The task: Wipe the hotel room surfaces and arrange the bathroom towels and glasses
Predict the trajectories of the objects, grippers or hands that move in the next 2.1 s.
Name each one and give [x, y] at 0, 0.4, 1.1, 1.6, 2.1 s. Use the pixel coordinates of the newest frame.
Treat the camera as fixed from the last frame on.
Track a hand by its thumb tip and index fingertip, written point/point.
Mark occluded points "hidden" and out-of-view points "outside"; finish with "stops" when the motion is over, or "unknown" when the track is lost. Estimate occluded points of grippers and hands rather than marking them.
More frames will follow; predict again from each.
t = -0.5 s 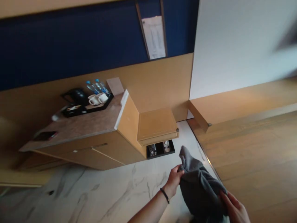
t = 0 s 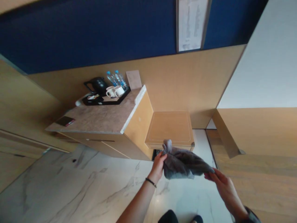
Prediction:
gray cleaning cloth: [183, 163] [157, 126] [179, 121] [165, 139] [164, 159]
black tray with wrapped slippers: [156, 154] [156, 154] [156, 154] [156, 154] [171, 155]
left hand: [169, 155]/[169, 153] [147, 122]/[145, 121] [180, 119]/[179, 116] [163, 146]/[165, 142] [165, 155]/[167, 156]
right hand: [209, 171]/[206, 170] [178, 137]/[179, 139] [186, 146]/[183, 139] [187, 146]/[185, 140] [186, 147]/[185, 141]

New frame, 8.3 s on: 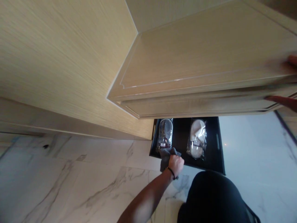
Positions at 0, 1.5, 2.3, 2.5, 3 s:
gray cleaning cloth: [168, 157] [171, 145] [172, 144] [170, 160] [146, 68]
black tray with wrapped slippers: [185, 142] [184, 133] [183, 133] [185, 131] [185, 131]
left hand: [180, 163]/[179, 166] [185, 145]/[183, 146] [181, 143]/[181, 143] [170, 150]/[168, 146] [169, 52]/[167, 53]

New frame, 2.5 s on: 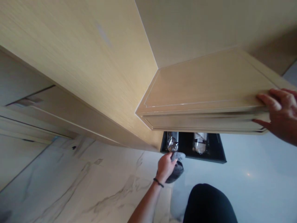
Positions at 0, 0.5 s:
gray cleaning cloth: [176, 167] [163, 96]
left hand: [176, 159]/[175, 155] [178, 87]/[177, 86]

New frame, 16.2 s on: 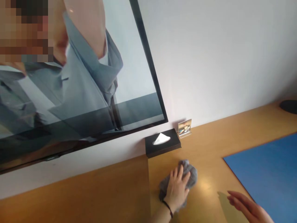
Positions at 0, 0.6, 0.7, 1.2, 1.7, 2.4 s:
gray cleaning cloth: [181, 180] [174, 150] [168, 152] [132, 164] [139, 205] [197, 169]
black tissue box: [162, 142] [162, 142] [162, 142] [160, 147] [185, 182] [179, 186]
left hand: [190, 190]/[189, 172] [178, 148]/[178, 140] [172, 149]/[172, 144] [136, 158]/[136, 150] [139, 199]/[147, 181] [206, 175]/[207, 176]
right hand: [233, 201]/[227, 196] [189, 159]/[187, 160] [187, 157]/[185, 157] [173, 155]/[164, 150] [200, 184]/[195, 170] [194, 197]/[187, 187]

